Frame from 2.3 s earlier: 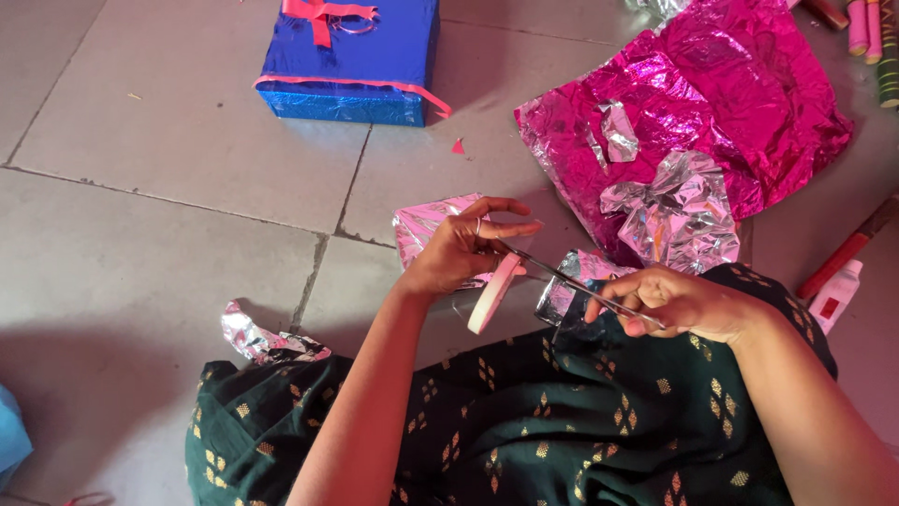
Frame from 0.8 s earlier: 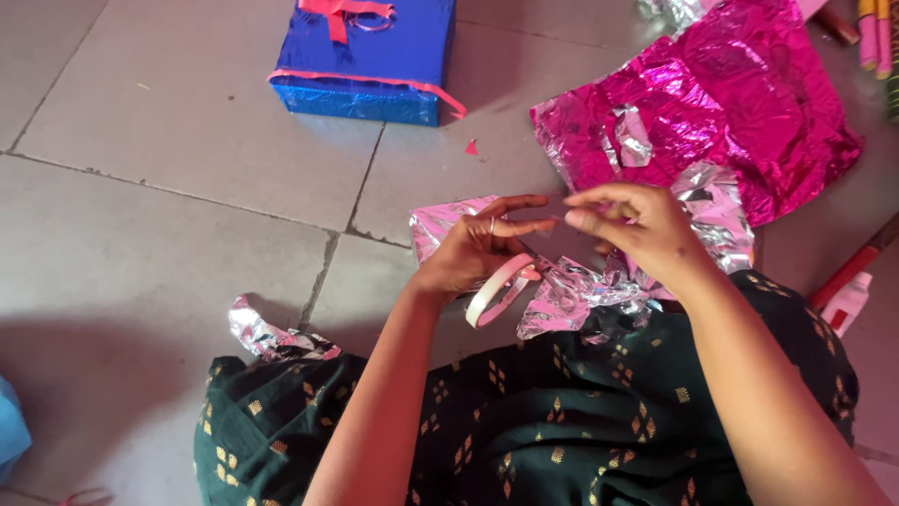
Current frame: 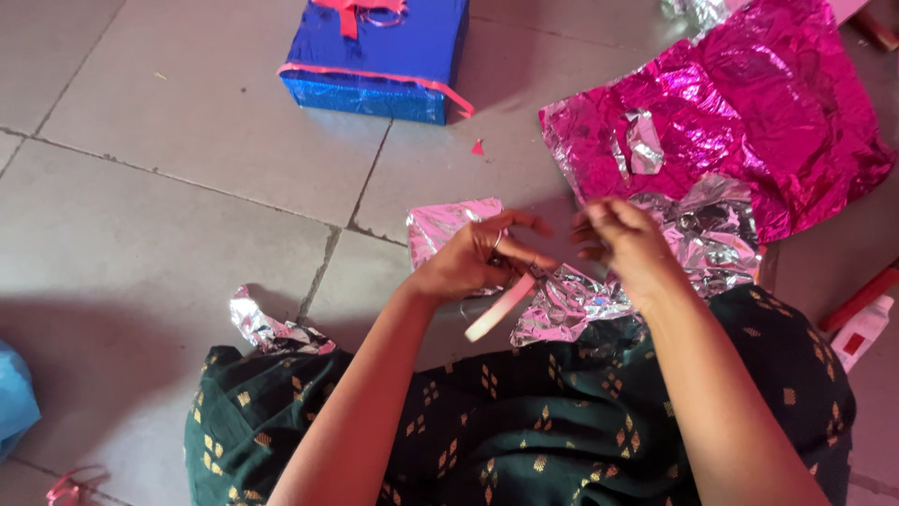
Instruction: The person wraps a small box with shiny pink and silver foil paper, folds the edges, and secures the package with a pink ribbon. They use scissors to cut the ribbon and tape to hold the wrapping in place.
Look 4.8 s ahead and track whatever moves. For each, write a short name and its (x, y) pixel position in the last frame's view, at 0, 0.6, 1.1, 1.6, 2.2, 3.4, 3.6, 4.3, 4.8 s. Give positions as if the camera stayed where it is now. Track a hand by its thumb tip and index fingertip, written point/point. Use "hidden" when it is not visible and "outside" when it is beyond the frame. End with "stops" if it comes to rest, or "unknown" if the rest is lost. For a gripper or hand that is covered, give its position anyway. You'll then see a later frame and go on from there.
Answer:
roll of clear tape: (501, 306) (509, 396) (497, 344) stops
left hand: (510, 284)/(550, 261) (514, 363)/(532, 354) (437, 237)/(431, 264) (455, 263)/(445, 267) (457, 263)/(449, 261) (458, 262)/(450, 263) (458, 261)/(448, 262) (461, 266)/(444, 268) (454, 266)/(450, 228)
right hand: (598, 209)/(586, 214) (487, 194)/(473, 213) (480, 203)/(468, 226) (474, 208)/(468, 214) (457, 240)/(463, 237) (462, 282)/(464, 271) (463, 304)/(456, 286) (472, 277)/(467, 247) (559, 261)/(557, 250)

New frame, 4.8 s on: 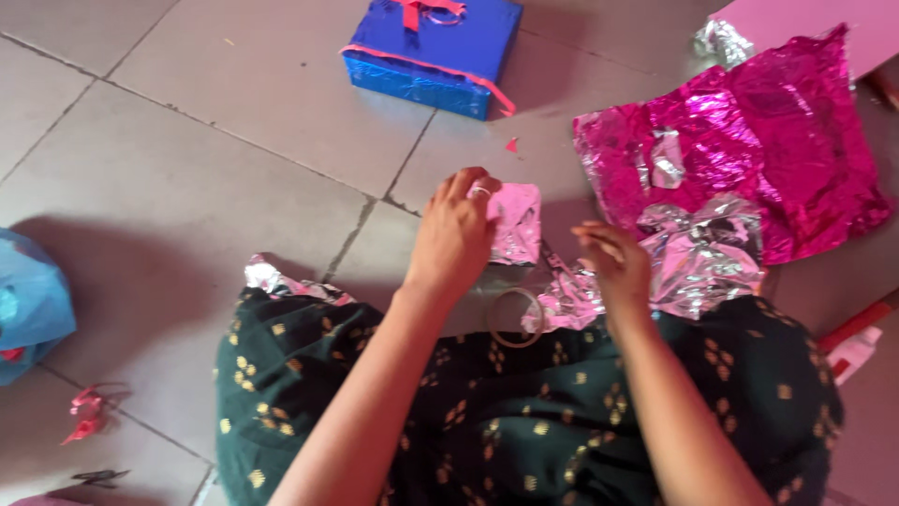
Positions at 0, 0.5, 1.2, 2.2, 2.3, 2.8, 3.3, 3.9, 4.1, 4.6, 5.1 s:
roll of clear tape: (515, 318) (515, 318) (555, 293) (522, 283) (524, 277) (547, 249) (538, 255) (501, 279) (495, 288) (493, 281) (494, 290)
left hand: (493, 222)/(496, 186) (483, 258)/(492, 217) (541, 326)/(526, 261) (519, 298)/(520, 273) (516, 293)/(521, 273) (492, 319)/(482, 268) (499, 316)/(472, 251) (482, 284)/(489, 269) (483, 297)/(489, 273) (467, 278)/(475, 267) (488, 302)/(488, 282)
right hand: (585, 238)/(584, 228) (545, 282)/(543, 269) (591, 299)/(578, 282) (565, 284)/(560, 286) (572, 271)/(565, 280) (580, 242)/(581, 261) (572, 246)/(574, 263) (526, 280)/(519, 288) (532, 288)/(523, 293) (538, 284)/(526, 290) (517, 290)/(518, 294)

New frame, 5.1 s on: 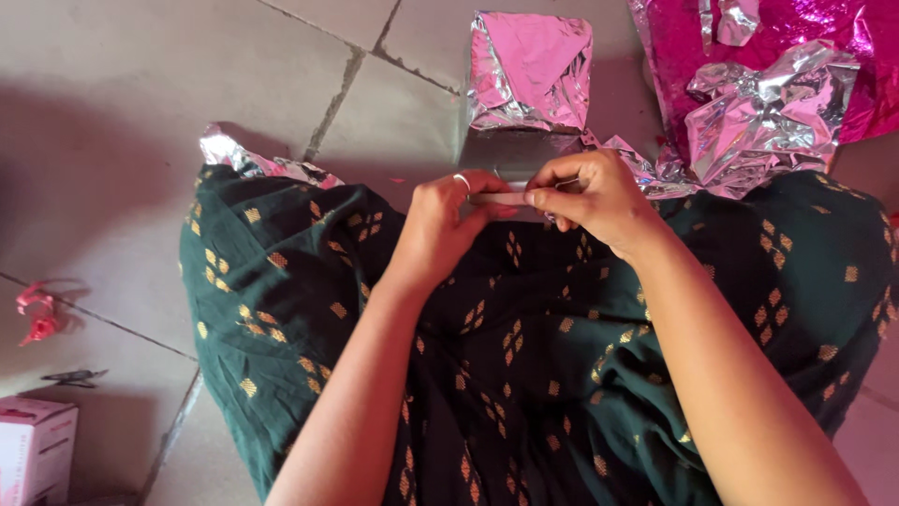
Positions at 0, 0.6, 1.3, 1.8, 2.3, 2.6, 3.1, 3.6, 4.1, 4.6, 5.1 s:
roll of clear tape: (503, 198) (519, 202) (515, 205) (535, 209) (527, 183) (524, 177) (523, 185) (518, 187) (513, 189) stops
right hand: (533, 197)/(532, 202) (564, 201)/(561, 214) (533, 210)/(535, 219) (551, 189)/(550, 203) (531, 210)/(530, 197) (524, 208)/(533, 188) (535, 214)/(532, 202) (541, 204)/(532, 199) (532, 219)/(533, 209) (539, 202)/(529, 208) (533, 213)/(529, 211)

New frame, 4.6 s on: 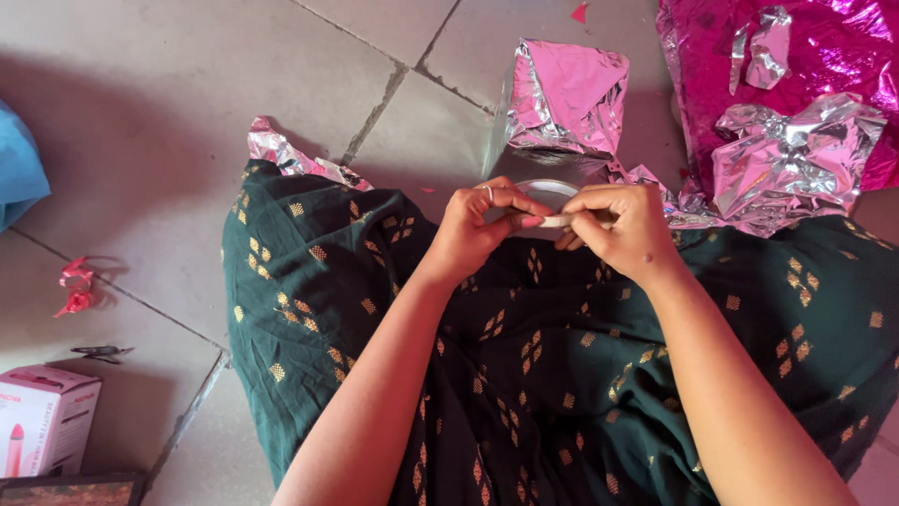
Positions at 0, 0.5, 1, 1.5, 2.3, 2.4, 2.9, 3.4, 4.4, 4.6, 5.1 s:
roll of clear tape: (545, 205) (543, 206) (522, 215) (529, 224) (520, 232) (520, 234) (526, 235) (518, 255) (503, 249) (502, 245) (499, 233)
left hand: (527, 222)/(542, 210) (526, 220)/(542, 209) (564, 244)/(532, 155) (560, 263)/(542, 177) (552, 257)/(535, 182) (559, 258)/(541, 186) (548, 257)/(550, 196) (554, 279)/(530, 214) (522, 294)/(519, 213) (582, 230)/(564, 174) (601, 205)/(625, 179)
right hand: (570, 217)/(560, 222) (563, 227)/(559, 225) (553, 229)/(540, 223) (563, 219)/(559, 208) (565, 223)/(563, 211) (561, 225)/(566, 214) (578, 205)/(581, 200) (579, 206)/(586, 198) (769, 139)/(809, 130) (713, 161)/(749, 143) (654, 204)/(687, 175)

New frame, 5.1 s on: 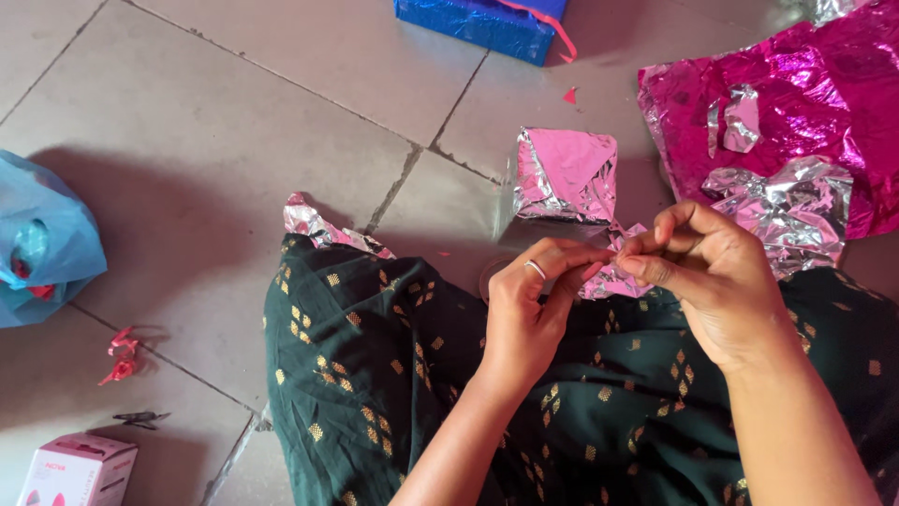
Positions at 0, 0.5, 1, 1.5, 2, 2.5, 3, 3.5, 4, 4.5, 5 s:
metal scissors: hidden hidden hidden hidden hidden hidden hidden (617, 221) (632, 216) (657, 211) (701, 202)
left hand: (587, 269)/(605, 248) (586, 285)/(604, 262) (582, 283)/(582, 285) (559, 222)/(560, 231) (556, 222)/(558, 231) (550, 228)/(552, 237) (547, 241)/(543, 247) (571, 253)/(598, 130) (537, 239)/(544, 115) (551, 246)/(482, 161) (554, 239)/(522, 141)
right hand: (635, 265)/(660, 240) (630, 267)/(652, 246) (628, 240)/(651, 216) (573, 183)/(590, 164) (566, 183)/(580, 165) (559, 188)/(574, 164) (559, 201)/(589, 172) (650, 206)/(664, 205) (618, 246)/(621, 248) (612, 211)/(605, 200) (599, 219)/(598, 216)

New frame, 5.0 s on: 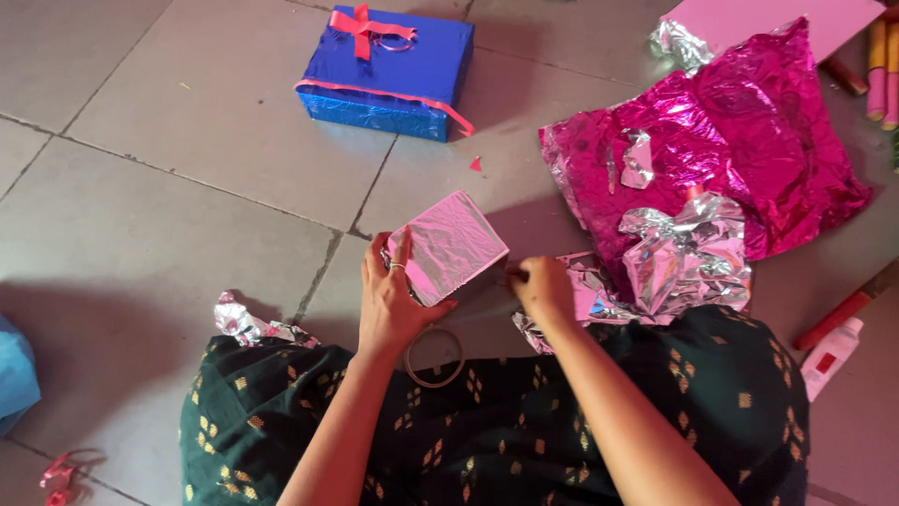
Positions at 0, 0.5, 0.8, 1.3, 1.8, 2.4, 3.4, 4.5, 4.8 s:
small foil-wrapped box: (445, 252) (434, 251) (426, 249) (412, 232) (397, 230) stops
metal scissors: (536, 274) (537, 281) (537, 281) (537, 281) (524, 277) (468, 378) (514, 321) (426, 319) (430, 318)
left hand: (453, 306)/(403, 222) (421, 311)/(397, 218) (384, 297)/(403, 200) (356, 269)/(389, 188) (449, 330)/(454, 301) (420, 272)/(454, 289) (455, 301)/(427, 300) (453, 317)/(448, 323) (450, 321)/(445, 324)
right hand: (509, 274)/(510, 271) (516, 284)/(513, 283) (526, 286)/(520, 284) (513, 299)/(497, 313) (537, 273)/(539, 264) (527, 287)/(523, 265) (569, 331)/(571, 302) (533, 281)/(506, 260) (535, 279)/(510, 262)

